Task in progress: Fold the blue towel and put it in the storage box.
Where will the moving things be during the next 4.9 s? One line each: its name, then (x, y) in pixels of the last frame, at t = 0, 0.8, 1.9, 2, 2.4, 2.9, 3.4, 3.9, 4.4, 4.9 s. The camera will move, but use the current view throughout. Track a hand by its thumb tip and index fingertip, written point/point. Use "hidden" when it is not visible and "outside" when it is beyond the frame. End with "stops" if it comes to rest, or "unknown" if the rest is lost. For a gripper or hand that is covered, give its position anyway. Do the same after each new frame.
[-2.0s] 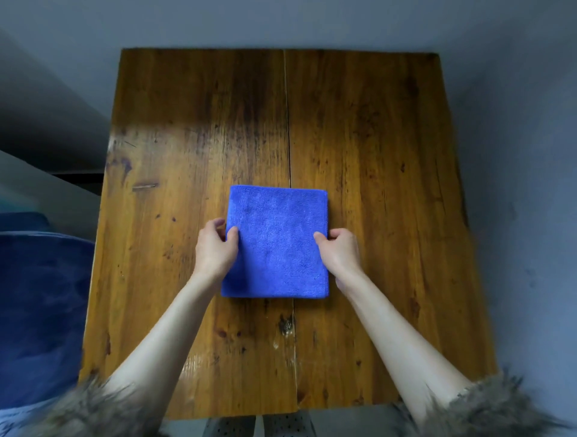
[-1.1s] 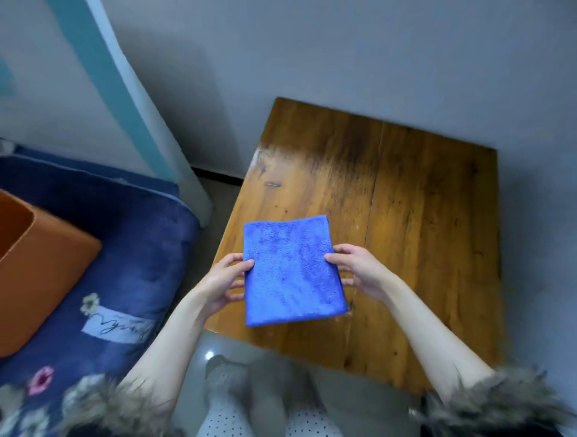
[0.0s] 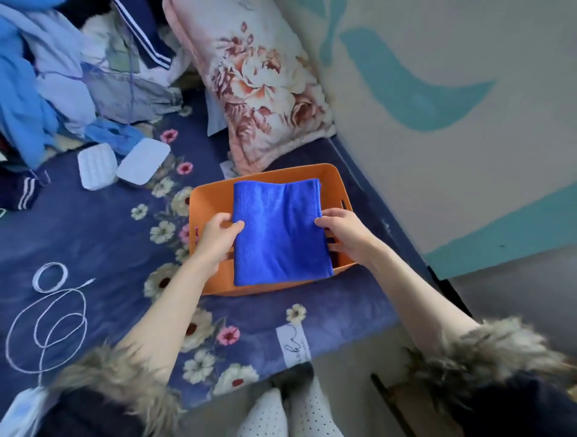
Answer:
blue towel: (280, 232) (246, 236) (246, 235) (246, 235) (246, 235) (246, 235) hidden hidden hidden hidden
left hand: (243, 220)/(239, 215) (224, 241)/(218, 235) (265, 258)/(258, 232) (267, 247)/(260, 228) (301, 200)/(301, 182) (476, 361)/(486, 335) unknown
right hand: (313, 221)/(310, 217) (267, 242)/(267, 240) (288, 250)/(291, 225) (291, 238)/(296, 215) (361, 205)/(373, 181) outside unknown

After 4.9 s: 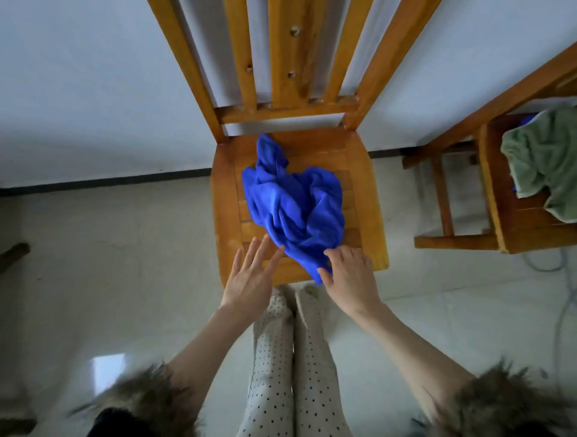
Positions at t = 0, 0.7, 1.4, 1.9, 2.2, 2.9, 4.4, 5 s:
blue towel: (294, 207) (300, 199) outside hidden hidden hidden hidden hidden
left hand: (259, 290)/(278, 248) (286, 235)/(288, 225) unknown
right hand: (321, 280)/(329, 263) (328, 228)/(330, 226) unknown

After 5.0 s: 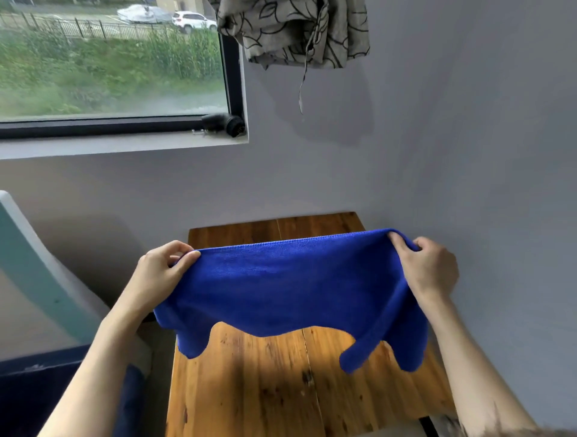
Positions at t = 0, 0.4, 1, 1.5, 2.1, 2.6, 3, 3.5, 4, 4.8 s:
blue towel: (293, 288) (293, 325) (283, 316) (278, 313) (264, 308) (274, 316) (274, 316) (287, 323) (289, 323) (293, 322)
left hand: (197, 253)/(199, 259) (205, 281)/(206, 287) (210, 274)/(213, 270) (207, 321)/(206, 311) (202, 295)/(197, 281) (214, 308)/(211, 293) (288, 333)/(289, 317) (318, 345)/(316, 327) stops
right hand: (399, 231)/(416, 260) (358, 261)/(371, 269) (331, 258)/(333, 253) (244, 317)/(248, 304) (242, 319)/(246, 301) (240, 316)/(242, 300) (324, 309)/(326, 302) (373, 309)/(373, 312) (373, 311)/(371, 312) (402, 323)/(401, 328)

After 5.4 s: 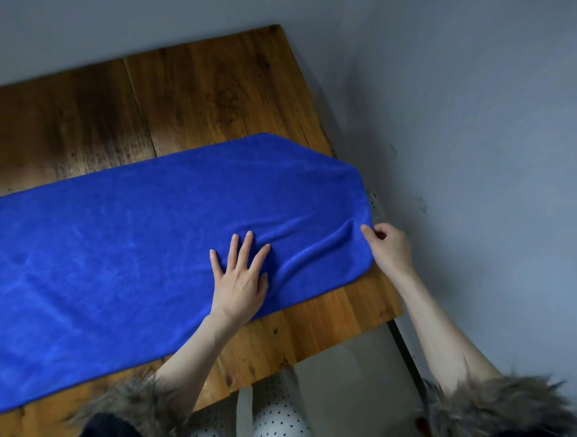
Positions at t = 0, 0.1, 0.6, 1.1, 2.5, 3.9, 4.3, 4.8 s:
blue towel: (171, 254) (172, 255) (177, 255) (177, 247) (132, 262) (85, 282) (134, 294) (151, 307)
left hand: (261, 276)/(262, 254) (258, 278)/(262, 254) (308, 251)/(299, 242) (304, 251)/(299, 252) (236, 248)/(231, 255) outside/(0, 329) (36, 266)/(39, 265) (60, 250)/(70, 256)
right hand: (364, 224)/(367, 237) (363, 232)/(372, 250) (360, 201)/(349, 222) (330, 152)/(337, 160) (286, 150)/(285, 151) (114, 231)/(120, 204) (192, 245)/(213, 235) (219, 207)/(232, 205)

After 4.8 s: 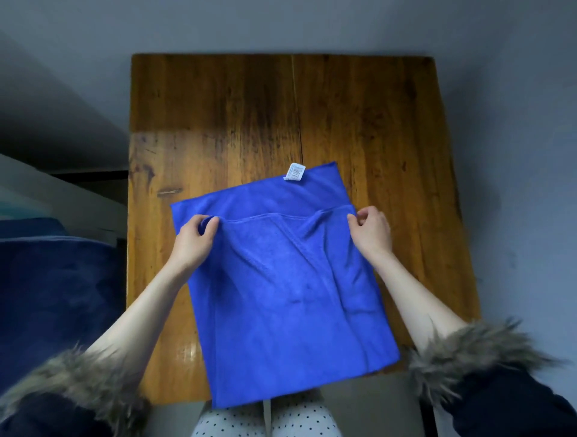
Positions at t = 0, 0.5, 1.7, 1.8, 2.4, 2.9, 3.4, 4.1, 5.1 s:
blue towel: (284, 288) (286, 292) (278, 275) (275, 272) outside outside outside (182, 31) (208, 59)
left hand: (216, 216)/(218, 222) (191, 234)/(195, 240) (179, 212)/(175, 212) (168, 211)/(161, 210) unknown
right hand: (351, 215)/(358, 215) (358, 196)/(351, 201) (333, 154)/(329, 158) (340, 150)/(336, 152) outside unknown

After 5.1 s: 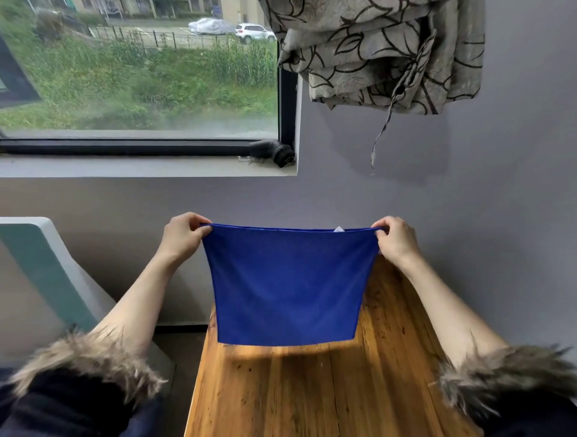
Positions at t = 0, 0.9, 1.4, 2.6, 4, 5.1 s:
blue towel: (288, 284) (302, 400) (300, 386) (300, 374) (299, 377) (307, 359)
left hand: (208, 227)/(210, 225) (221, 425)/(224, 423) (222, 368)/(229, 366) (253, 356)/(250, 339) (232, 387)/(225, 388) (290, 344)/(290, 337)
right hand: (381, 228)/(373, 227) (397, 413)/(388, 407) (378, 358)/(372, 357) (330, 351)/(331, 336) (289, 406)/(295, 377) (329, 374)/(325, 365)

